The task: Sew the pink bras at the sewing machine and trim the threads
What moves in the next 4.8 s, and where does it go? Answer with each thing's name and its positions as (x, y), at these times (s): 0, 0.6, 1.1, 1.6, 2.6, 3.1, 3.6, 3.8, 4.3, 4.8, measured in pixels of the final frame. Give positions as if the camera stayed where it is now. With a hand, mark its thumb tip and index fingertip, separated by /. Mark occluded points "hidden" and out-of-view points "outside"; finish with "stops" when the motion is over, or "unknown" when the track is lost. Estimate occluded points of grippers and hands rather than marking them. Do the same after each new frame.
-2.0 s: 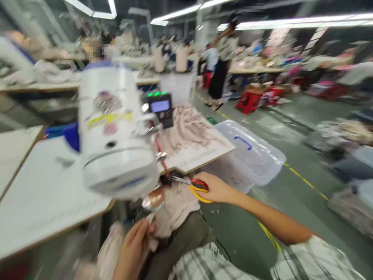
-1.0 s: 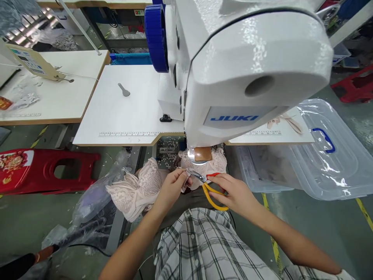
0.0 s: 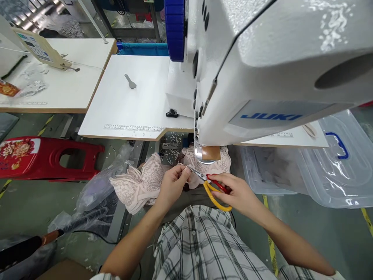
red and yellow scissors: (212, 187) (237, 149) (257, 117) stops
pink lace bra: (207, 167) (215, 167) (214, 174) (214, 186) hidden hidden (210, 164) (206, 162) (208, 161) (216, 161)
left hand: (191, 167)/(190, 178) (197, 167)/(194, 179) (198, 174)/(195, 166) (215, 227)/(204, 174) (199, 170)/(201, 149) (200, 170)/(202, 149) (197, 170)/(198, 151) (199, 169)/(200, 153) (204, 168)/(207, 150) (205, 170)/(204, 147)
right hand: (213, 189)/(206, 178) (253, 136)/(249, 131) (227, 158)/(230, 166) (231, 169)/(222, 172) unknown

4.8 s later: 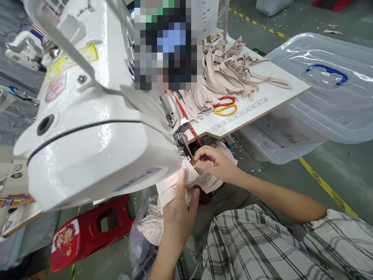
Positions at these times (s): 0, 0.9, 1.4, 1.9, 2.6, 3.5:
pink lace bra: (195, 177) (212, 183) (225, 191) (215, 169) (186, 193) (225, 187)
left hand: (193, 190)/(180, 170) (223, 215)/(206, 192) (196, 197)/(192, 188) (208, 187)/(201, 176) (152, 243)/(160, 253) (220, 185)/(222, 195)
right hand: (195, 163)/(195, 162) (215, 184)/(215, 184) unknown

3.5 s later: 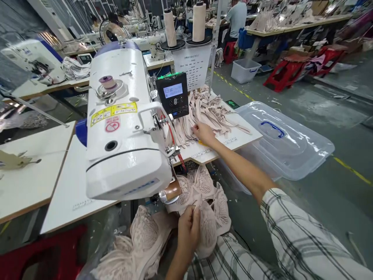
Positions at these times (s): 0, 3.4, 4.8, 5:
pink lace bra: (203, 210) (182, 211) stops
left hand: (199, 208)/(200, 219) (170, 197)/(177, 191) (167, 201)/(173, 194) (164, 203)/(167, 193)
right hand: (191, 129)/(192, 131) (171, 170)/(174, 172) (171, 170)/(171, 168) (171, 171)/(170, 170)

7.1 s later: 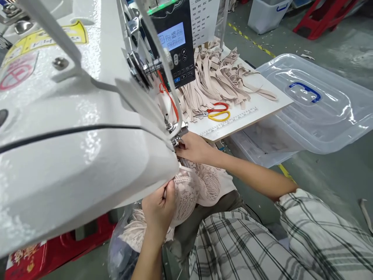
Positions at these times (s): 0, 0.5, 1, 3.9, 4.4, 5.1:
pink lace bra: (196, 189) (199, 189) (235, 223) hidden hidden (215, 199)
pink bra strap: hidden hidden (203, 183) hidden hidden (188, 204)
left hand: (169, 181)/(173, 178) (169, 181)/(167, 182) (217, 211)/(225, 205) unknown
right hand: (174, 148)/(173, 149) (174, 149)/(173, 148) (191, 166)/(196, 163) unknown

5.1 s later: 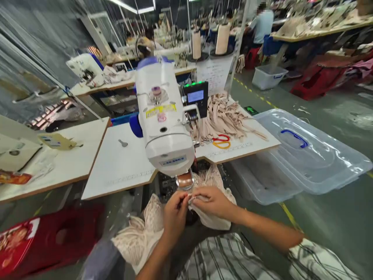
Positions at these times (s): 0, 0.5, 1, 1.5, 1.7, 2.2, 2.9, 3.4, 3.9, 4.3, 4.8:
pink lace bra: (211, 198) (202, 198) (202, 196) (201, 197) (199, 196) (196, 196) (200, 191) (206, 192) (202, 191) (197, 190) (197, 206)
pink bra strap: (191, 199) (190, 194) (191, 194) (185, 183) hidden hidden hidden hidden hidden hidden (184, 198)
left hand: (189, 197)/(192, 201) (187, 198)/(190, 198) (190, 196)/(192, 195) (183, 188)/(184, 190) (178, 191)/(185, 185) (176, 191)/(184, 184) (182, 187)/(185, 178) (183, 190)/(185, 178) (181, 190)/(185, 179) (177, 189)/(177, 185) (175, 198)/(182, 206)
right hand: (193, 201)/(190, 204) (193, 193)/(193, 197) (194, 197)/(190, 199) (190, 183)/(193, 188) (189, 179)/(196, 182) (191, 181)/(185, 181) unknown

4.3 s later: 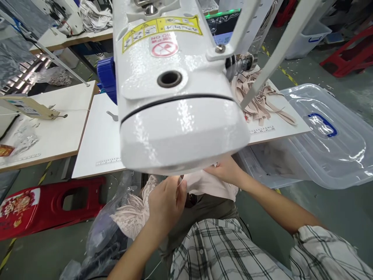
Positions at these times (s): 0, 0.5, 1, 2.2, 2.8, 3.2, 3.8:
red and yellow scissors: hidden hidden hidden (232, 123) (213, 208) (210, 209) (204, 206)
pink lace bra: (207, 184) (208, 209) (200, 200) (216, 194) (204, 192) (203, 189) (203, 185)
pink bra strap: hidden (190, 196) (171, 186) (190, 199) (183, 202) stops
left hand: (181, 181)/(181, 175) (178, 196)/(185, 202) (166, 191)/(168, 195) (186, 190)/(187, 197) (183, 189)/(188, 190) (181, 190)/(183, 197) (182, 189)/(185, 194)
right hand: (198, 164)/(191, 153) (191, 222)/(200, 224) (172, 189)/(174, 190) (237, 124)/(232, 119) (216, 213)/(211, 199) (213, 206)/(206, 197) (206, 206)/(200, 194)

